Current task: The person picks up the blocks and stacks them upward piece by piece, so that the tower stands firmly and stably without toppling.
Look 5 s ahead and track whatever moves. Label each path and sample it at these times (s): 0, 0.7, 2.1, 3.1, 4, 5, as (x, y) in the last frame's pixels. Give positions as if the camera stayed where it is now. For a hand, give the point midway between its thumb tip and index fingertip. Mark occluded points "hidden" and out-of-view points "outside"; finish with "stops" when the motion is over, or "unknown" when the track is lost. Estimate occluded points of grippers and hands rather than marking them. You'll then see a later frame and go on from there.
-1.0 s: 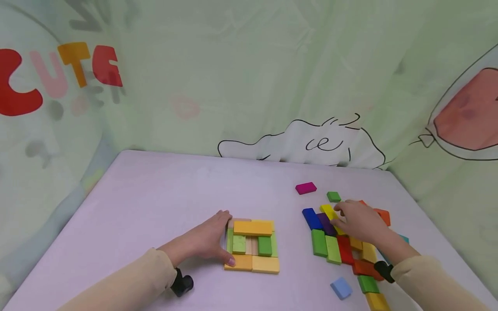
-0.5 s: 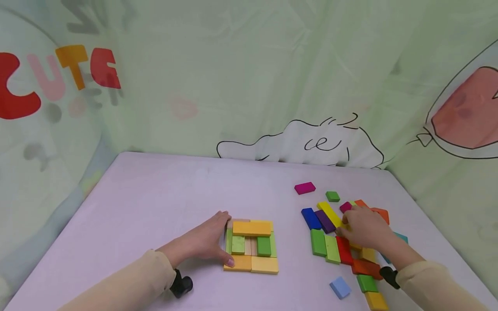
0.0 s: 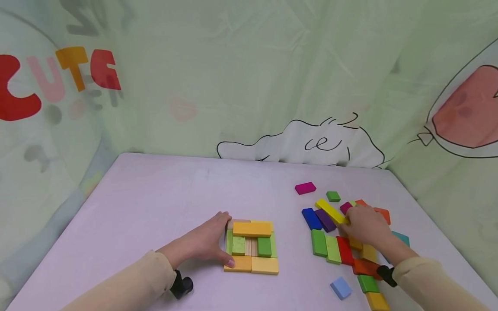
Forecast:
long yellow block: (331, 212) (264, 232) (252, 244) stops
right hand: (355, 229) (293, 238) (281, 246) (280, 245) (268, 226) (264, 228)

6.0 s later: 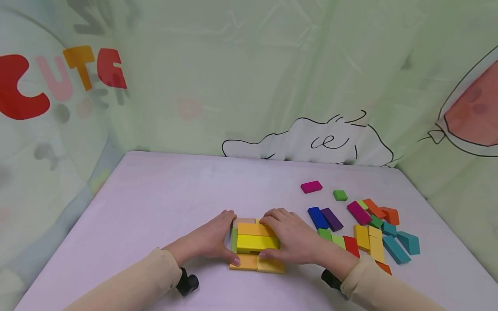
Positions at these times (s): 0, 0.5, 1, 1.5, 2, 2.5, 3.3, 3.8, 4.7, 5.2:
purple block: (332, 219) (332, 219) (332, 219) (332, 220) (331, 219) (332, 217) (270, 223) (253, 232) stops
right hand: (271, 238) (271, 236) (326, 210) (339, 222) (342, 221) (343, 222) (284, 225) (267, 234) (266, 235) (291, 215)

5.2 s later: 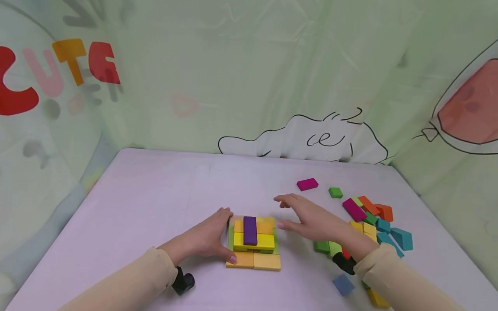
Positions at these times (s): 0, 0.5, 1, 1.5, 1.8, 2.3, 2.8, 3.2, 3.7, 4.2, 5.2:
dark blue block: (314, 214) (314, 214) (313, 214) (288, 216) (269, 230) (264, 231) stops
green block: (321, 246) (321, 246) (321, 246) (321, 246) (321, 246) (321, 246) (321, 246) (321, 246) (321, 246) (321, 246) (307, 234)
right hand: (287, 212) (327, 213) (326, 214) (301, 218) (283, 232) (279, 233) (278, 233) (278, 232) (278, 232) (328, 230) (322, 235)

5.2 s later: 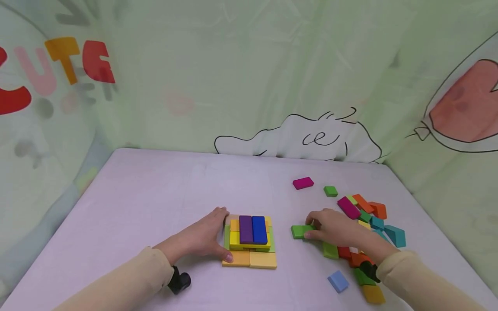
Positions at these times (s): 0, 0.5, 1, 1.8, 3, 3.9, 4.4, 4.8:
green block: (303, 232) (296, 215) (255, 215) (253, 219) stops
light green block: (331, 250) (331, 250) hidden hidden (330, 244) (306, 239) (286, 224) (255, 230)
right hand: (318, 233) (312, 222) (276, 219) (273, 222) (338, 243) (325, 245) (307, 230) (278, 233)

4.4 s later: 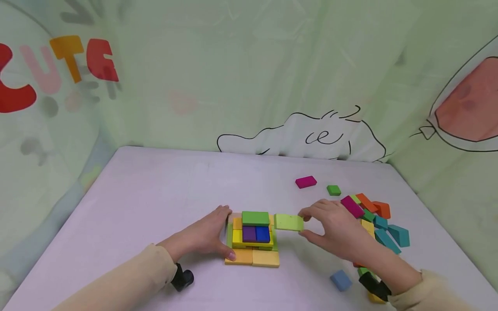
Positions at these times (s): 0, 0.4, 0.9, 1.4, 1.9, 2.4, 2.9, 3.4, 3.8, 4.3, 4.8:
light green block: (289, 223) (258, 229) stops
red block: (344, 238) (344, 238) (344, 238) (344, 238) (344, 238) (344, 238) (344, 241) (344, 243) (325, 237) (311, 239) (307, 240)
right hand: (309, 229) (281, 232) (279, 233) (278, 232) (271, 226) (272, 227) (277, 220) (350, 237) (341, 242) (321, 243) (318, 244)

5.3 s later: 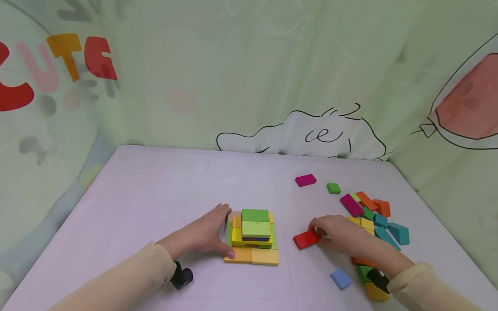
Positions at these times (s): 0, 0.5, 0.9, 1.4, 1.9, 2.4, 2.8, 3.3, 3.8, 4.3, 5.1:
red block: (307, 238) (291, 210) (258, 210) (256, 212) stops
magenta block: (306, 180) (306, 180) (306, 180) (306, 180) (306, 180) (306, 180) (302, 180) (304, 200) (306, 212) (305, 207) (258, 225)
right hand: (323, 240) (309, 218) (279, 215) (277, 216) (276, 217) (298, 182) (311, 182) (315, 204) (324, 216) (324, 213) (283, 228)

